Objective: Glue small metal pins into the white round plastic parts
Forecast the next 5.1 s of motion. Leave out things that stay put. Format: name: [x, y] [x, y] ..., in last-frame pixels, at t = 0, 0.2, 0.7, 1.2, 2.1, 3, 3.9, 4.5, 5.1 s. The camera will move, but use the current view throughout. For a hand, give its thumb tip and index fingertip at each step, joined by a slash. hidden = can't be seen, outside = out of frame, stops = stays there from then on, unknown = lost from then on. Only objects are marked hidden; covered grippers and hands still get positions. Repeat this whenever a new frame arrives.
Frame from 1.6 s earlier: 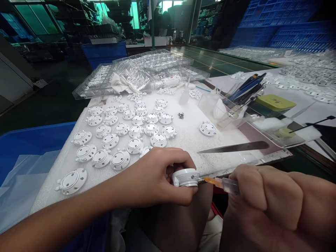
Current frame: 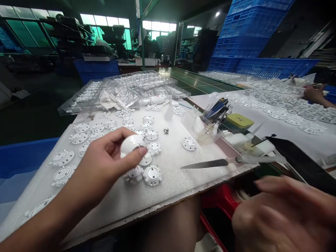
white round plastic part: [133, 146] [129, 140] [136, 147] [136, 148] [137, 148] [139, 150] [140, 150] [140, 150] [144, 151]
metal tweezers: [207, 165] [204, 166] [184, 149] [181, 149] [181, 149] [182, 146] [183, 146] [184, 146] [180, 148]
small metal pin: hidden hidden hidden hidden hidden hidden hidden [171, 132] [151, 147]
left hand: [149, 151]/[137, 147] [142, 142]/[132, 141] [148, 146]/[141, 149] [149, 151]/[140, 151] [150, 151]/[142, 150] [152, 152]/[145, 153] [154, 153]/[145, 153] [154, 153]/[145, 153] [149, 156]/[149, 153]
right hand: [257, 193]/[268, 158] [189, 170]/[187, 165] [180, 150]/[177, 144] [176, 150]/[173, 145] [176, 149]/[171, 143] [177, 147]/[173, 141] [179, 145]/[175, 141] [178, 144]/[175, 142] [175, 145]/[174, 152]

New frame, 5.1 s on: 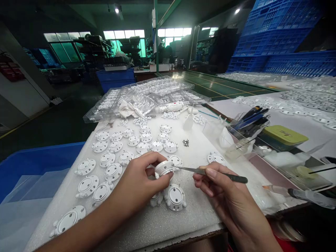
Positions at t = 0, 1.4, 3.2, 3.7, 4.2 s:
white round plastic part: [164, 169] [172, 180] [178, 183] [210, 176] [209, 171]
metal tweezers: [211, 173] [203, 176] hidden outside [275, 205]
left hand: [170, 176]/[170, 173] [181, 189]/[179, 185] [190, 194]/[175, 176] [226, 179]/[217, 174] [211, 192]/[201, 175]
right hand: [204, 168]/[202, 175] [181, 174]/[182, 167] unknown

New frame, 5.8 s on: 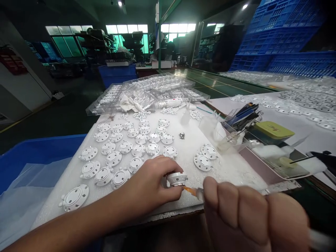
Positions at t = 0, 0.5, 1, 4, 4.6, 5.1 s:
glue syringe with orange tip: hidden [223, 173] [221, 174] hidden [278, 173] [278, 173]
left hand: [179, 188]/[182, 181] [175, 181]/[167, 185] stops

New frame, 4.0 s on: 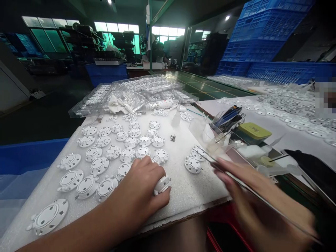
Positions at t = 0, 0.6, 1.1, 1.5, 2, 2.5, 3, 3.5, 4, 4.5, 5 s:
white round plastic part: [162, 185] [163, 185] [163, 186] [163, 186] [163, 186] [163, 186] [163, 186] [163, 186] [160, 175] stops
metal tweezers: hidden [191, 149] [191, 149] [192, 148] [192, 148] [193, 149] [192, 150] [191, 150] [205, 170] [201, 173] [200, 173]
small metal pin: hidden hidden hidden hidden hidden hidden hidden [177, 139] [169, 168] [167, 175] [167, 176]
left hand: [166, 186]/[159, 192] [165, 188]/[157, 193] [165, 187]/[158, 193] [165, 187]/[157, 192] [165, 186]/[157, 192] [163, 187]/[157, 194] [163, 186]/[158, 193] [163, 186]/[158, 193] [163, 178]/[159, 181] [164, 178]/[163, 178] [164, 178]/[164, 177]

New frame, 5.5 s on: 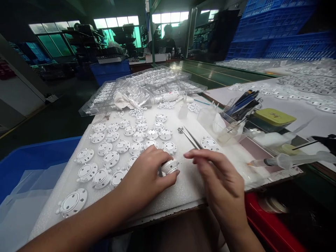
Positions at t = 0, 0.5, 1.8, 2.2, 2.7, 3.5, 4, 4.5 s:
metal tweezers: [198, 147] [195, 162] [192, 160] [193, 160] [216, 168] [253, 181] [255, 203] [255, 203]
right hand: [203, 160]/[198, 154] [176, 164]/[179, 158] [177, 162]/[178, 157] [180, 159]/[179, 157] unknown

